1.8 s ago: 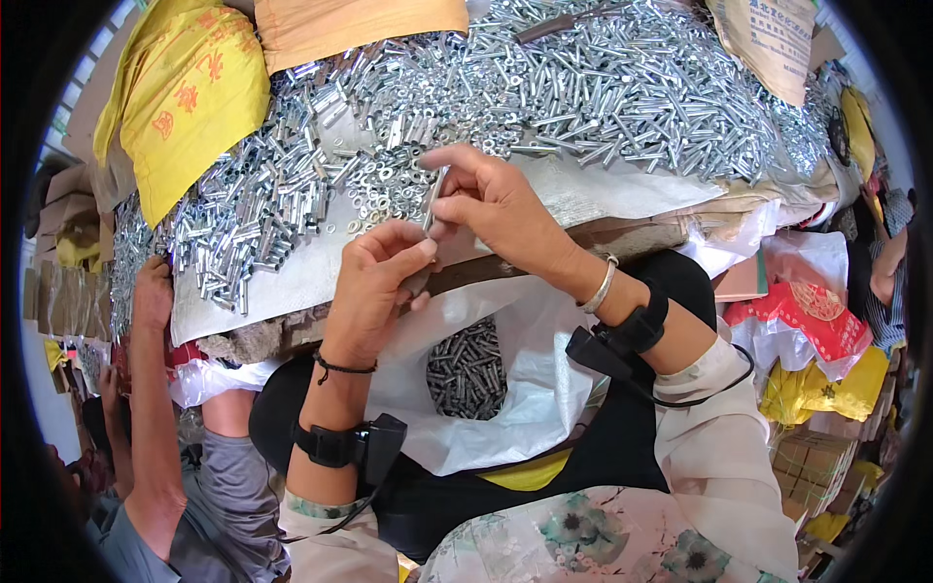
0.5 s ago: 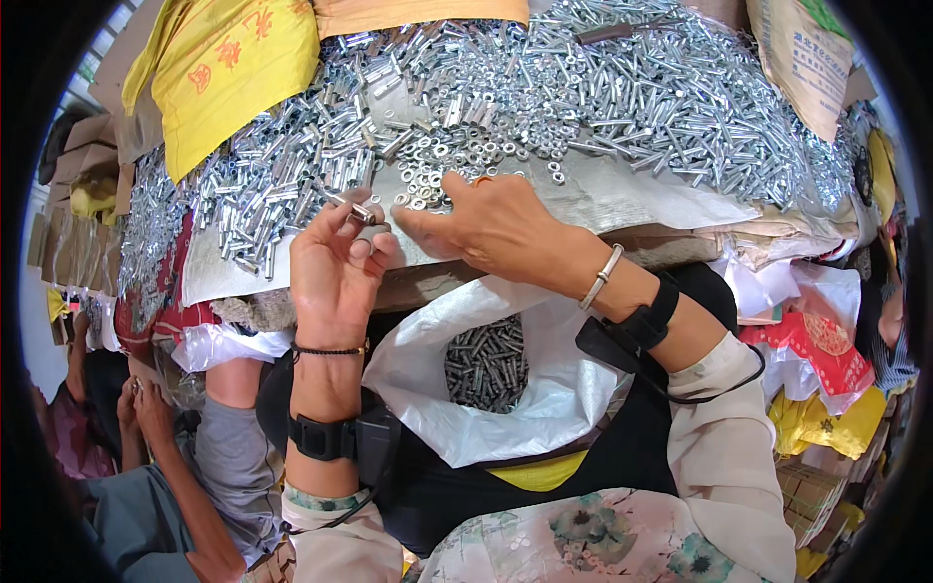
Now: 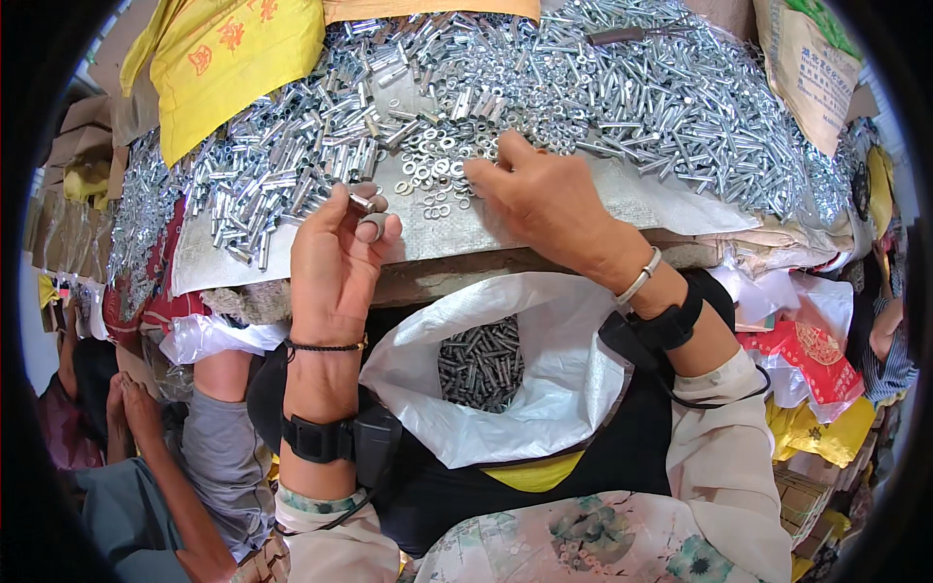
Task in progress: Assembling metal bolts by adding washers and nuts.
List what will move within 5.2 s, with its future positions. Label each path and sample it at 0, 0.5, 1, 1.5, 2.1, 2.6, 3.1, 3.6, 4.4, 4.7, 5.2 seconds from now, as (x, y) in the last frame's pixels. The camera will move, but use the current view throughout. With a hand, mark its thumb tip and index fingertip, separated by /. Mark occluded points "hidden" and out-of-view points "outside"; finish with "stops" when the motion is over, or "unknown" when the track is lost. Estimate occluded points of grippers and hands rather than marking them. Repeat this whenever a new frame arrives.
silver sleeved anchor bolt: (360, 201) (419, 223) (416, 225) (455, 242) (435, 245) (465, 234) (475, 235) (502, 223) (488, 237) (496, 237) (467, 232)
small steel washer: hidden hidden hidden (486, 169) (479, 188) (473, 205) hidden hidden hidden hidden hidden
left hand: (336, 186)/(369, 186) (414, 203)/(429, 221) (417, 205)/(429, 220) (461, 217)/(468, 231) (440, 221)/(447, 230) (470, 231)/(474, 234) (484, 215)/(487, 224) (505, 221)/(510, 234) (498, 219)/(497, 230) (501, 232)/(502, 240) (493, 231)/(496, 231)
right hand: (490, 191)/(492, 183) (470, 202)/(462, 193) (483, 203)/(478, 181) (498, 179)/(500, 172) (482, 225)/(473, 212) (488, 212)/(491, 195) (570, 196)/(576, 181) (526, 196)/(521, 189) (532, 205)/(528, 188) (520, 208)/(508, 197) (475, 258)/(479, 208)

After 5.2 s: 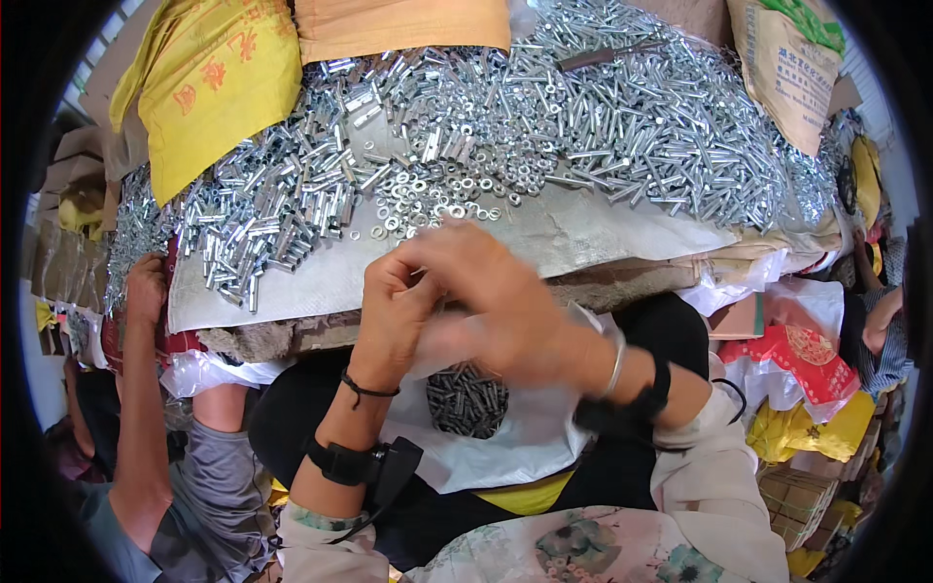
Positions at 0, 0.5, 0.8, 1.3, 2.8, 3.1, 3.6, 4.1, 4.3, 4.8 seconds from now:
white woven sack: (488, 415) (488, 415) (488, 415) (488, 415) (488, 415) (488, 415) (400, 385) (458, 401) stops
silver sleeved anchor bolt: (436, 274) (410, 271) (414, 256) (420, 262) hidden hidden hidden hidden hidden hidden
left hand: (460, 274)/(464, 273) (410, 241)/(416, 251) (420, 237)/(426, 249) (422, 248)/(431, 252) (452, 269)/(450, 272) (456, 313)/(452, 300) (377, 395)/(373, 364) (349, 410)/(352, 374) (357, 408)/(359, 396) (379, 417)/(381, 406)
right hand: (440, 305)/(444, 254) (501, 204)/(505, 171) (509, 182)/(513, 181) (503, 179)/(505, 179) (432, 370)/(413, 277) (464, 462)/(436, 381) (500, 400)/(472, 381) (455, 426)/(452, 418) (432, 415)/(416, 412) (385, 416)/(370, 407)

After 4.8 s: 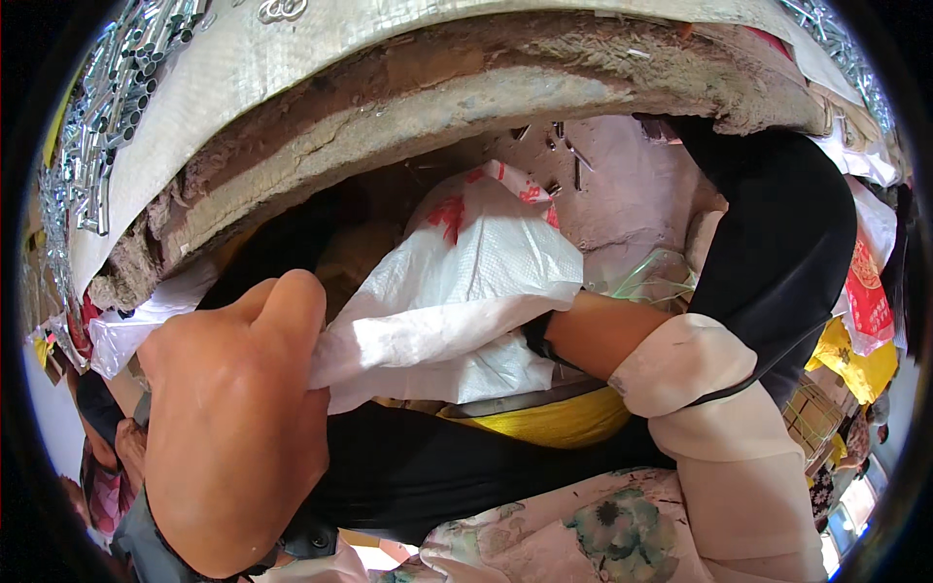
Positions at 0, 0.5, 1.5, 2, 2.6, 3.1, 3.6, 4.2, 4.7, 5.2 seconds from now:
white woven sack: (452, 299) (466, 301) (478, 318) (538, 287) (552, 309) stops
silver sleeved anchor bolt: hidden hidden hidden hidden hidden hidden outside outside (167, 7) outside
left hand: (302, 367)/(295, 351) (313, 378)/(309, 351) (300, 309)/(287, 261) (287, 246)/(250, 227) (310, 53)/(282, 73) (202, 28)/(183, 44) outside outside (148, 21)/(171, 2) (165, 5)/(171, 20)
right hand: (354, 315)/(333, 303) (377, 307)/(359, 295) (472, 383)/(461, 375) (704, 281)/(721, 266) outside outside outside outside outside outside

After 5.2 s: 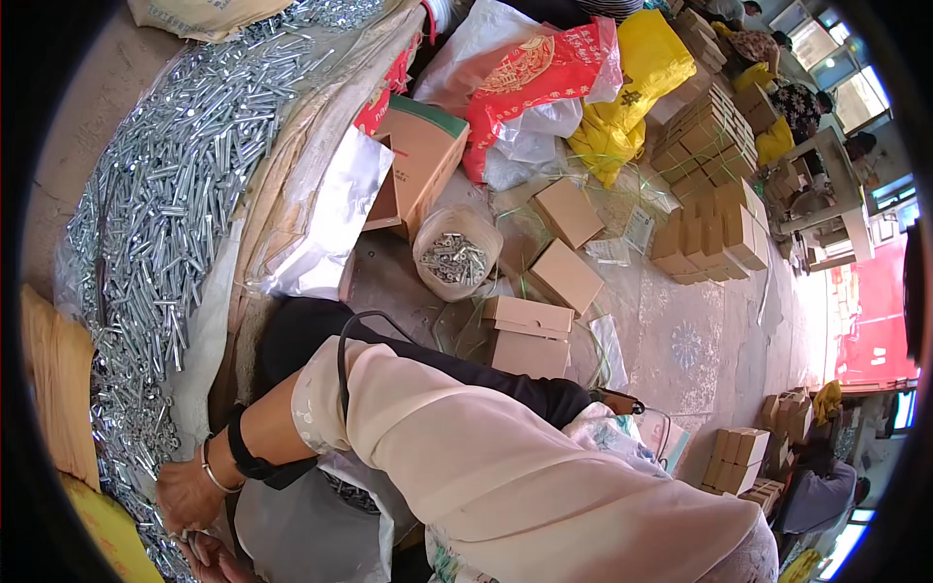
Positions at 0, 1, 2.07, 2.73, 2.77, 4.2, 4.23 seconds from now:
silver sleeved anchor bolt: (187, 537) (200, 519) (203, 515) (222, 511) stops
left hand: (183, 546)/(189, 546) (197, 524)/(199, 519) (196, 519)/(202, 512) (211, 509)/(228, 505) (212, 508)/(229, 505) (204, 501)/(212, 498) (204, 500)/(213, 497)
right hand: (197, 529)/(193, 523) (208, 506)/(202, 500) (195, 508)/(190, 504) (194, 484)/(192, 481) (198, 487)/(195, 485) (183, 394)/(178, 390) (182, 402)/(178, 397)

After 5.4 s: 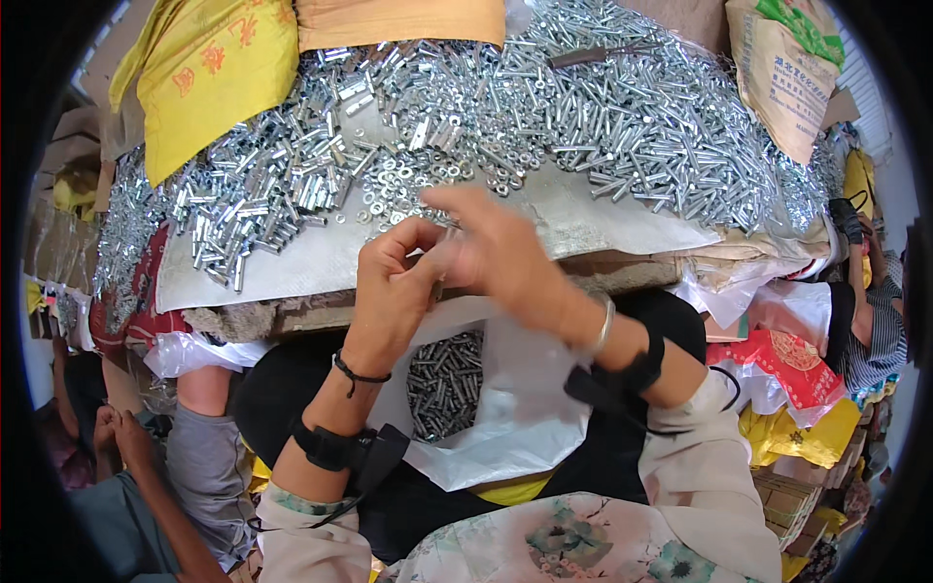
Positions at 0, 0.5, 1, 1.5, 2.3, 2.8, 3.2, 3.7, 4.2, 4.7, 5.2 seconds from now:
silver metal sleeve: hidden hidden hidden (400, 212) (399, 216) (421, 243) (443, 252) (430, 278) (389, 275) (428, 269) (433, 268)
silver threaded bolt: hidden hidden hidden (438, 234) (445, 253) (453, 253) (443, 249) (432, 255) (389, 260) (432, 249) (434, 257)
left hand: (453, 247)/(453, 246) (394, 250)/(392, 244) (307, 220)/(299, 219) (391, 208)/(405, 214) (398, 216)/(410, 218) (421, 234)/(431, 236) (421, 225)/(434, 242) (436, 245)/(442, 261) (402, 238)/(407, 249) (437, 250)/(442, 259) (447, 231)/(449, 240)
right hand: (433, 275)/(423, 230) (497, 175)/(505, 154) (499, 180)/(506, 171) (466, 244)/(465, 233) (470, 256)/(466, 244) (482, 253)/(476, 241) (452, 225)/(448, 210) (465, 207)/(468, 205) (448, 248)/(442, 240) (448, 228)/(443, 219) (510, 201)/(506, 191)

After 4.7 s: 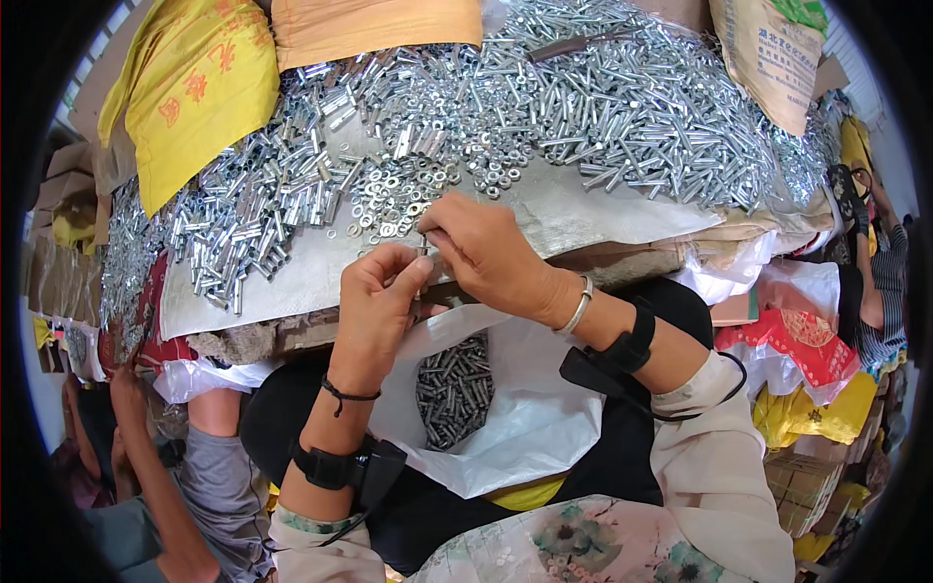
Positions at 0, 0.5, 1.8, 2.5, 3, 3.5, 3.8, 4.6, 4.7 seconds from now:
silver metal sleeve: (420, 280) (425, 279) (445, 289) (443, 294) (449, 284) (450, 287) (452, 282) (438, 287) (442, 285)
silver threaded bolt: (423, 259) (425, 267) (451, 273) (451, 281) (456, 272) (456, 266) (459, 259) (445, 265) (448, 264)
small steel washer: (424, 245) hidden (456, 259) (458, 268) (461, 259) (459, 258) hidden hidden hidden
left hand: (428, 260)/(433, 268) (435, 239)/(439, 249) (452, 267)/(457, 276) (443, 273)/(462, 276) (454, 264)/(463, 268) (458, 268)/(463, 273) (462, 267)/(459, 273) (448, 267)/(447, 271) (453, 269)/(452, 273)
right hand: (437, 236)/(431, 228) (499, 203)/(493, 193) (463, 245)/(457, 249) (475, 254)/(461, 245) (479, 241)/(464, 245) (474, 241)/(466, 243) (468, 230)/(469, 228) (454, 232)/(456, 232) (454, 236)/(456, 236)

